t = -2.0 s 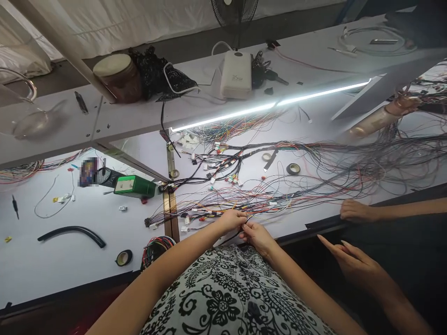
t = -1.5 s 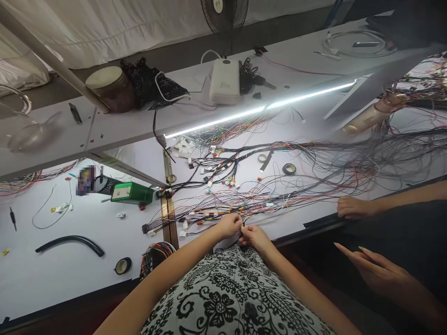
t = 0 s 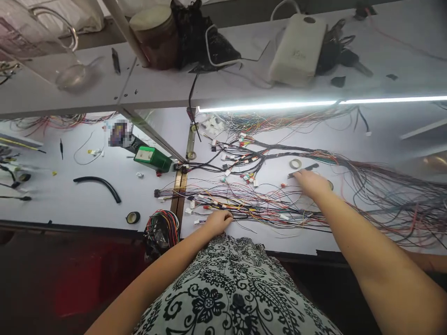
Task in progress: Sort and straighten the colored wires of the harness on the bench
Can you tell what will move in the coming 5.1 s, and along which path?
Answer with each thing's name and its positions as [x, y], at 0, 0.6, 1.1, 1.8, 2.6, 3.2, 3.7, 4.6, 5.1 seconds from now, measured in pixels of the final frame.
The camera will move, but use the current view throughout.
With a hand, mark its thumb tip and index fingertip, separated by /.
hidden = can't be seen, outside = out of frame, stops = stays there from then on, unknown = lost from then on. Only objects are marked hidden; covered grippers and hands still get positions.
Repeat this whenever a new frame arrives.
flat black cutter: [305, 170] [277, 198] [242, 216] [240, 217] [250, 216] [307, 194] stops
left hand: [232, 219]/[233, 219] [230, 217]/[231, 218] [230, 218]/[231, 218] [230, 217]/[230, 218] [229, 218]/[230, 218] [238, 222]/[236, 224] [243, 225]/[241, 225] [254, 224]/[249, 223] [252, 225]/[245, 227]
right hand: [301, 179]/[294, 177] [274, 201]/[270, 199] [252, 219]/[248, 219] [249, 222]/[245, 221] [260, 223]/[255, 222] [279, 207]/[278, 205] [245, 222]/[247, 225] [245, 229]/[248, 232] [252, 219]/[251, 224]

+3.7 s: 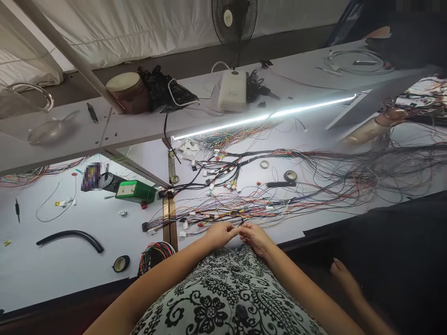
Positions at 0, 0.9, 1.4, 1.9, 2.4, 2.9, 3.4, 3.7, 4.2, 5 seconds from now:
left hand: [238, 231]/[236, 232] [247, 226]/[243, 227] [246, 229]/[241, 233] [240, 234]/[236, 241] [237, 235]/[235, 238] [248, 233]/[241, 238] [243, 227]/[241, 236] [239, 238]/[236, 242] [238, 233]/[233, 241] [226, 247]/[225, 251]
right hand: [238, 227]/[242, 230] [240, 234]/[244, 236] [243, 222]/[245, 228] [244, 224]/[244, 230] [238, 237]/[237, 242] [236, 243]/[237, 247] [248, 239]/[246, 236] [233, 242]/[232, 245] [229, 248]/[231, 256] [242, 227]/[247, 241]

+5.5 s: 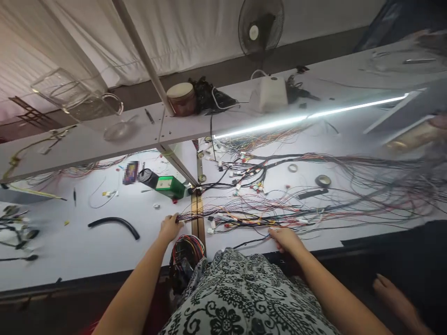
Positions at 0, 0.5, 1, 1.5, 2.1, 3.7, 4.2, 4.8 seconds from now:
left hand: [181, 221]/[177, 213] [173, 192]/[172, 194] [162, 187]/[160, 183] unknown
right hand: [269, 229]/[276, 243] [268, 228]/[274, 241] [268, 226]/[274, 240] [267, 225]/[273, 240] [266, 223]/[262, 216] [280, 215]/[275, 206] [282, 212]/[280, 213] [268, 211]/[265, 211]

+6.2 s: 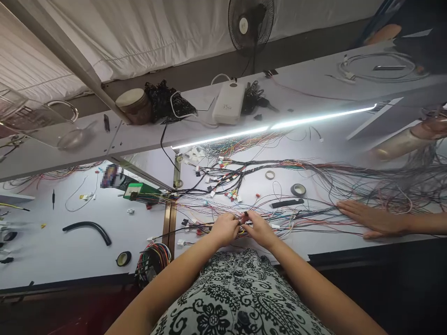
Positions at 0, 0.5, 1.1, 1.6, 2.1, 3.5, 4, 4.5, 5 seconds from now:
loose multicolored wire harness: [257, 217] [258, 219] [259, 222] [259, 222] [259, 222] [261, 225] [259, 226] [252, 227] [247, 226]
left hand: [239, 227]/[238, 228] [235, 226]/[240, 220] [237, 225]/[237, 229] [235, 231]/[238, 233] [237, 229]/[239, 230] [234, 230]/[235, 230] [231, 230]/[235, 228] [229, 230]/[231, 228] [226, 228]/[227, 226]
right hand: [244, 225]/[242, 218] [244, 224]/[243, 220] [245, 227]/[244, 222] [242, 222]/[244, 219] [245, 224]/[246, 222] [241, 226]/[243, 228] [241, 225]/[241, 226] [232, 232]/[238, 239] [233, 232]/[237, 236]

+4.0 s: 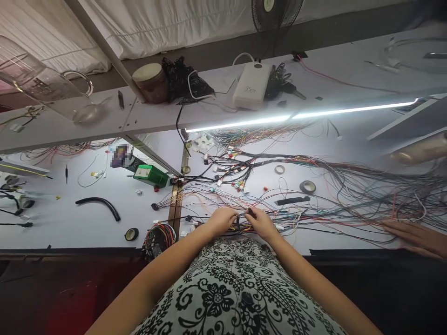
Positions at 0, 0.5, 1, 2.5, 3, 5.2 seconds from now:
loose multicolored wire harness: [263, 217] [257, 217] [252, 216] [248, 213] [247, 214] [239, 223]
left hand: [236, 217]/[239, 216] [234, 218]/[235, 216] [231, 215]/[231, 213] [233, 206]/[229, 211] [211, 237]/[216, 233] [134, 204]/[137, 211]
right hand: [246, 214]/[246, 215] [237, 219]/[242, 227] [237, 220]/[241, 224] unknown

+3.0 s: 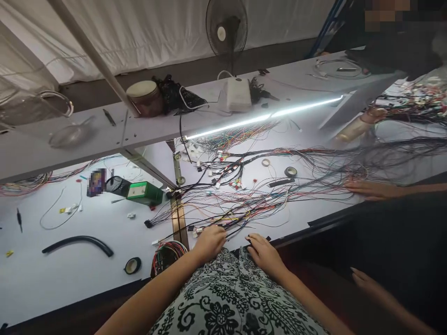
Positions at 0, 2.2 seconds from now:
left hand: [225, 239]/[229, 235] [136, 227]/[139, 235]
right hand: [250, 249]/[244, 242] [226, 229]/[228, 237]

